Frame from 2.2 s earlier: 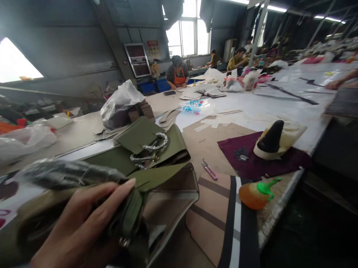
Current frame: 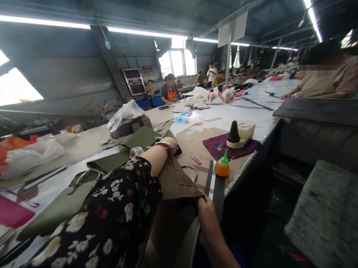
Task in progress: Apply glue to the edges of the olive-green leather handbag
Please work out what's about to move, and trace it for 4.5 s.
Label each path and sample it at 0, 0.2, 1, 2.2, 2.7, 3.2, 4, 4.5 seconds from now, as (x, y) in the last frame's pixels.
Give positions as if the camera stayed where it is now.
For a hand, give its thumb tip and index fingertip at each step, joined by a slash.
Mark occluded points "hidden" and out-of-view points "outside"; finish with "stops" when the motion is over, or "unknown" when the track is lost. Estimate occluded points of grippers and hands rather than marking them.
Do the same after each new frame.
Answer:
olive-green leather handbag: (165, 216) (159, 211) (165, 204) (159, 212) (162, 213) (165, 206) (175, 203) (175, 197)
right hand: (192, 192)/(191, 184) (194, 188)/(190, 189) (200, 183)/(191, 184) (200, 189)/(193, 194) (200, 193)/(200, 188) (196, 190)/(197, 196) (207, 188)/(204, 187) (219, 172)/(228, 162)

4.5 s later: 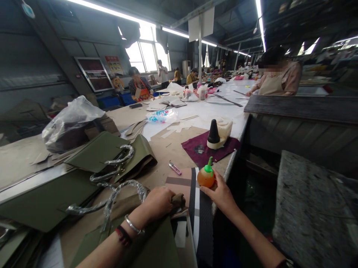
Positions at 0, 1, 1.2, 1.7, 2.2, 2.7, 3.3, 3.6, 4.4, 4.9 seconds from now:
olive-green leather handbag: (145, 244) (151, 263) outside (150, 267) (150, 267) (151, 267) (152, 266) (152, 267) outside (127, 263)
amber glue bottle with green nozzle: (206, 177) (247, 232) (244, 241) (232, 218) (224, 209) (224, 205) (226, 214) (228, 220) (232, 253) (231, 246)
left hand: (176, 202)/(173, 207) (180, 201)/(177, 204) (182, 202)/(177, 203) (183, 202)/(178, 204) (182, 201)/(178, 203) (181, 203)/(178, 205) (182, 203)/(177, 204) (183, 202)/(176, 205) (181, 202)/(176, 204) (164, 192)/(157, 193)
right hand: (203, 185)/(212, 169) (251, 231)/(243, 212) (244, 241)/(238, 218) (229, 227)/(223, 207) (223, 216)/(219, 203) (224, 211)/(219, 198) (224, 220)/(219, 206) (227, 227)/(220, 213) (241, 263)/(225, 246) (233, 257)/(222, 230)

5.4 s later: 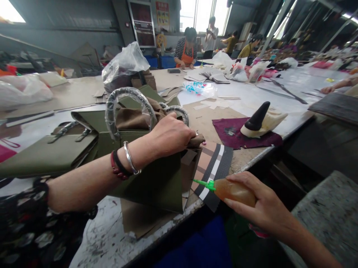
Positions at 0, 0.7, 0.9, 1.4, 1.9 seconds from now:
olive-green leather handbag: (151, 173) (149, 176) (146, 180) (138, 191) (131, 194)
amber glue bottle with green nozzle: (233, 192) (232, 195) (227, 200) (222, 210) (222, 209)
left hand: (187, 138)/(183, 142) (185, 141)/(182, 146) (185, 143)/(181, 149) (181, 155)/(178, 162) (181, 156)/(178, 158)
right hand: (229, 197)/(228, 181) (228, 202)/(228, 184) (224, 205)/(223, 188) (219, 215)/(217, 198) (217, 213)/(216, 196)

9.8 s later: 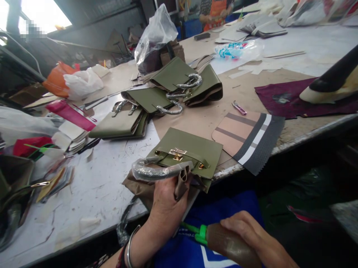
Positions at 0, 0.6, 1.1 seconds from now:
amber glue bottle with green nozzle: (228, 242) (230, 246) (235, 241)

